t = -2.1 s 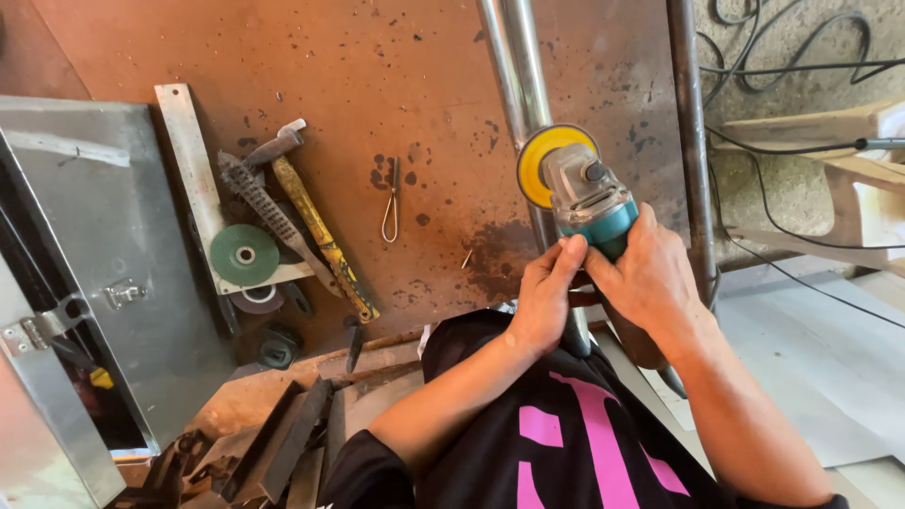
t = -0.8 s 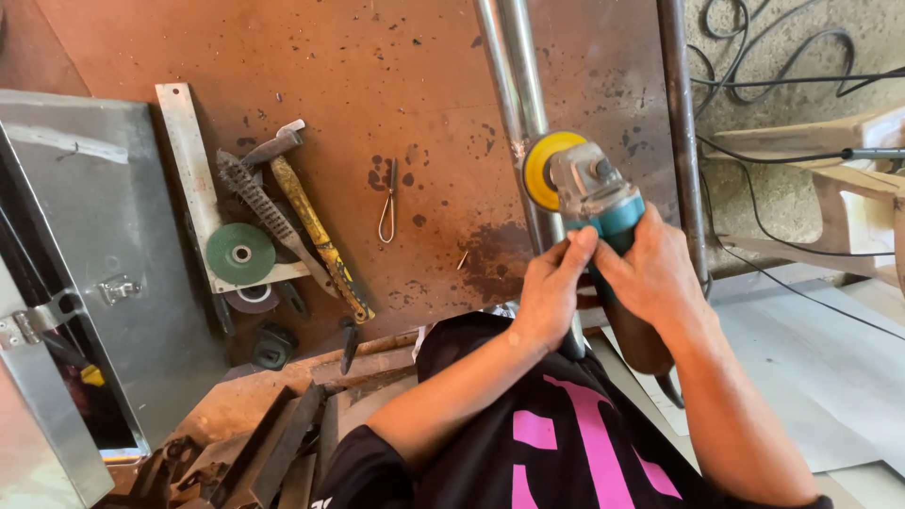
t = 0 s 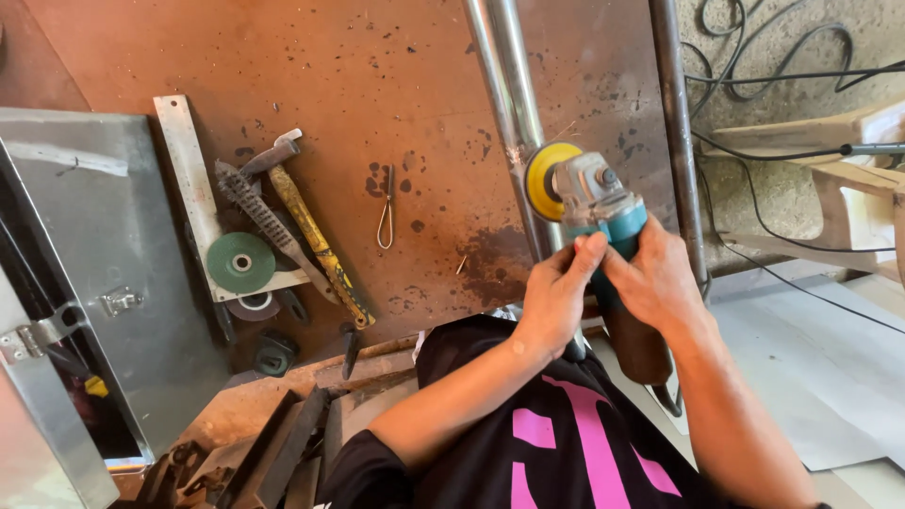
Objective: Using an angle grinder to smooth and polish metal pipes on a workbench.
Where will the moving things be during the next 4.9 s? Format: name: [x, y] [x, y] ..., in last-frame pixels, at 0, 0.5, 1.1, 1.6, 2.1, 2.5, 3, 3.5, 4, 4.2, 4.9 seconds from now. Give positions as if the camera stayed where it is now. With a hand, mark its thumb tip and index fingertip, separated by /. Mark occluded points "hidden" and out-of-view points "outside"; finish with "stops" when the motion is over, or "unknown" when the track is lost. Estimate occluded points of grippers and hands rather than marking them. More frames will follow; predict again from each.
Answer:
teal angle grinder with yellow disc: [611, 238] [615, 239] [620, 242] [623, 237] [614, 241] [615, 239] [609, 259] [599, 244] [605, 259] [610, 245] [615, 241]
left hand: [593, 242]/[605, 246] [601, 243]/[609, 254] [615, 243]/[613, 259] [609, 243]/[616, 260] [577, 247]/[608, 255] [585, 244]/[608, 251] [570, 263]/[612, 275] [561, 258]/[603, 275] [567, 266]/[608, 281] [570, 259]/[613, 272] [578, 254]/[615, 264]
right hand: [590, 239]/[612, 220] [595, 242]/[615, 228] [610, 233]/[611, 230] [614, 230]/[621, 221] [592, 259]/[636, 238] [596, 248]/[628, 229] [584, 278]/[636, 254] [574, 270]/[624, 244] [581, 283]/[633, 256] [588, 270]/[636, 246] [590, 262]/[639, 243]

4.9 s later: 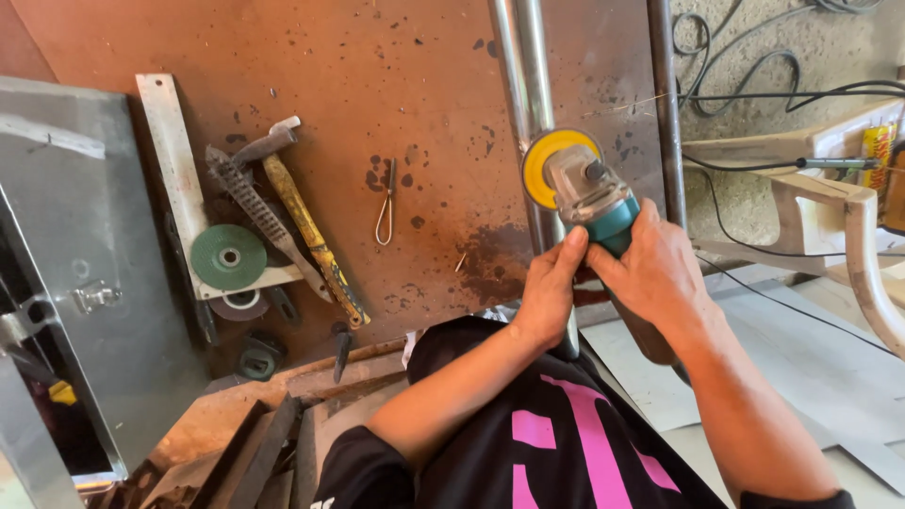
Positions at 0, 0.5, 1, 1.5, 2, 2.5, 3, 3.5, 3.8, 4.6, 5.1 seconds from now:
teal angle grinder with yellow disc: [609, 226] [616, 229] [609, 210] [613, 217] [612, 227] [711, 278] [702, 275] [677, 250] [632, 217] [697, 209] [664, 220]
shiny steel pipe with welded legs: [536, 137] [536, 137] [536, 137] [536, 137] [536, 137] [536, 127] [478, 142] [537, 117] stops
left hand: [574, 239]/[607, 250] [582, 233]/[604, 240] [592, 216]/[600, 228] [602, 220]/[598, 239] [594, 233]/[589, 244] [563, 218]/[557, 207] [536, 200]/[499, 192] [571, 225]/[542, 217] [625, 227]/[598, 204] [563, 391]/[565, 400] [618, 271]/[605, 265]
right hand: [585, 247]/[632, 228] [591, 247]/[629, 221] [594, 219]/[622, 204] [593, 222]/[614, 205] [595, 233]/[614, 215] [719, 258]/[704, 249] [712, 248]/[699, 235] [672, 220]/[655, 215] [636, 183]/[611, 204] [700, 180]/[669, 181] [665, 186]/[640, 200]

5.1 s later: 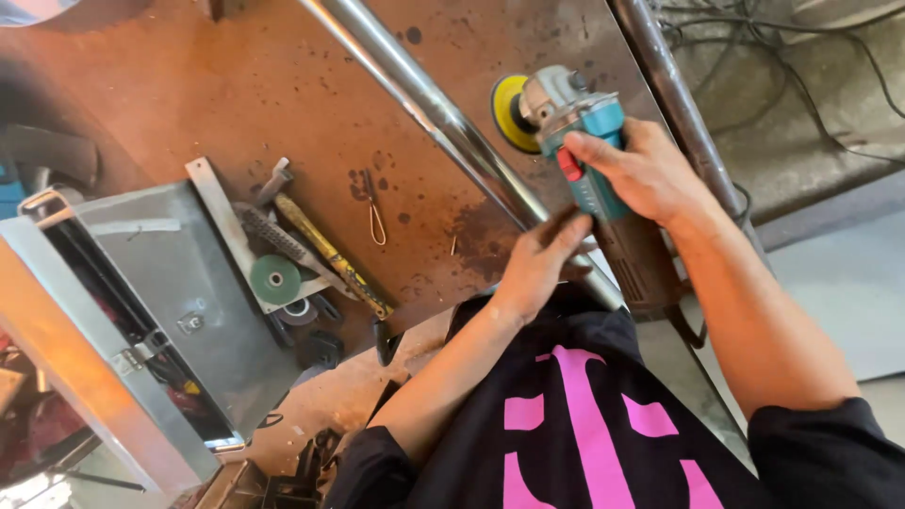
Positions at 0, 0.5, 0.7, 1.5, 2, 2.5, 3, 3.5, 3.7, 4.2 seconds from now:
teal angle grinder with yellow disc: [597, 173] [568, 166] [567, 156] [563, 150] [559, 142] [567, 149] [566, 141] [573, 147] [573, 152] [568, 175]
left hand: [587, 233]/[596, 224] [557, 172]/[558, 156] [556, 166]/[558, 151] [548, 153]/[558, 145] [545, 147]/[555, 138] [550, 147]/[559, 139] [552, 143]/[563, 137] [556, 140]/[567, 138] [554, 152]/[564, 141] [557, 180]/[565, 164]
right hand: [574, 140]/[573, 157] [541, 128]/[551, 161] [539, 118]/[545, 148] [535, 107]/[542, 143] [529, 98]/[536, 138] [535, 104]/[541, 139] [534, 98]/[548, 135] [537, 100]/[554, 140] [538, 111]/[550, 144] [534, 137]/[547, 160]

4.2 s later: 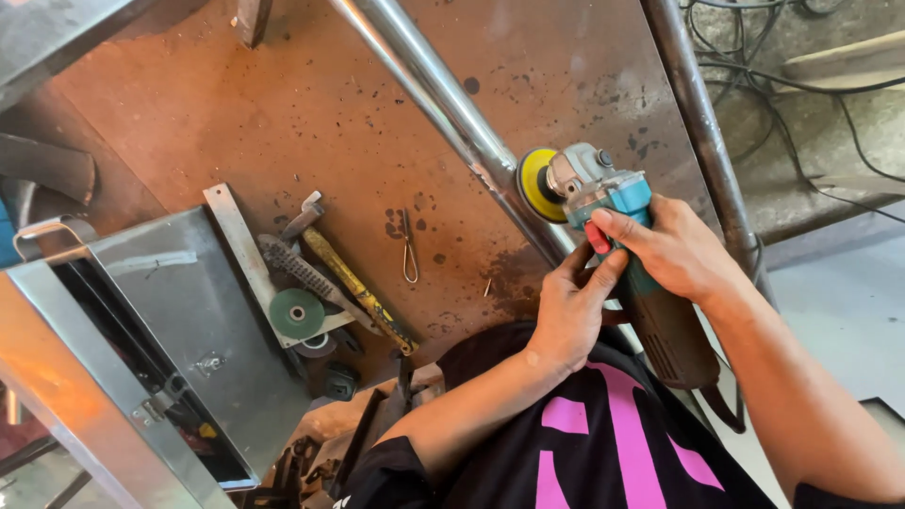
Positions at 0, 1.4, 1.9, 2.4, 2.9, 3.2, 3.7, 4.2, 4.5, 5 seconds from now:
teal angle grinder with yellow disc: [626, 247] [609, 236] [596, 228] [598, 227] [610, 239] [604, 229] [600, 228] [606, 246] [605, 236] [606, 233]
left hand: [617, 253]/[615, 230] [593, 261]/[598, 233] [562, 244]/[595, 243] [565, 235]/[592, 235] [575, 239]/[599, 244] [570, 230]/[594, 238] [567, 222]/[593, 237] [571, 249]/[602, 258] [567, 253]/[599, 251] [564, 251]/[595, 243]
right hand: [601, 212]/[605, 230] [578, 233]/[600, 211] [573, 237]/[602, 209] [571, 233]/[596, 204] [584, 236]/[606, 211] [580, 227]/[601, 205] [576, 220]/[599, 204] [583, 247]/[608, 223] [584, 250]/[611, 221] [584, 254]/[616, 220]

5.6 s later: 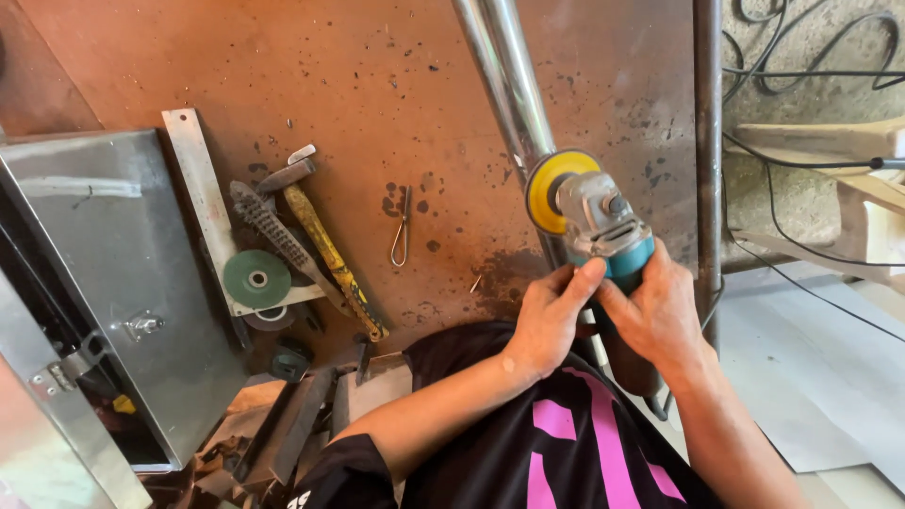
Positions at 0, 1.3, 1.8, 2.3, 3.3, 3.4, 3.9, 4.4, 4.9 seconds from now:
teal angle grinder with yellow disc: [617, 263] [643, 242] [642, 234] [652, 262] [651, 252] [648, 248] [651, 250] [652, 268] [642, 266]
left hand: [590, 272]/[607, 279] [628, 229]/[634, 245] [629, 221]/[635, 249] [636, 251]/[636, 256] [632, 234]/[633, 252] [630, 235]/[635, 255] [630, 236]/[635, 254] [643, 276]/[638, 258] [625, 289]/[628, 265]
right hand: [592, 272]/[623, 245] [624, 238]/[649, 219] [628, 223]/[646, 216] [633, 243]/[633, 234] [631, 225]/[634, 233] [631, 223]/[636, 233] [633, 223]/[632, 233] [639, 243]/[626, 251] [625, 256]/[623, 245]

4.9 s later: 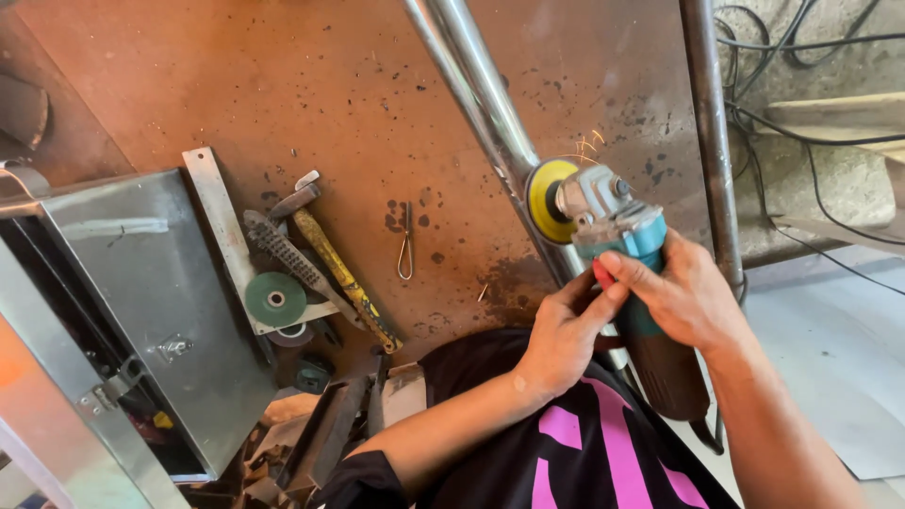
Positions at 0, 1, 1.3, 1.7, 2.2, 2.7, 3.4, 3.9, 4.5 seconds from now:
teal angle grinder with yellow disc: [631, 264] [619, 268] [620, 260] [612, 267] [601, 257] [624, 265] [618, 268] [604, 263] [597, 271]
left hand: [614, 288]/[620, 264] [598, 277]/[616, 278] [600, 263]/[617, 267] [593, 277]/[611, 287] [596, 272]/[602, 287] [616, 268]/[617, 290] [591, 280]/[605, 281] [570, 285]/[589, 296] [568, 300]/[586, 307]
right hand: [611, 255]/[612, 244] [592, 272]/[613, 243] [598, 257]/[617, 239] [591, 284]/[617, 256] [581, 271]/[605, 249] [609, 268]/[621, 247] [591, 274]/[610, 256] [578, 279]/[618, 264] [574, 295]/[611, 262]

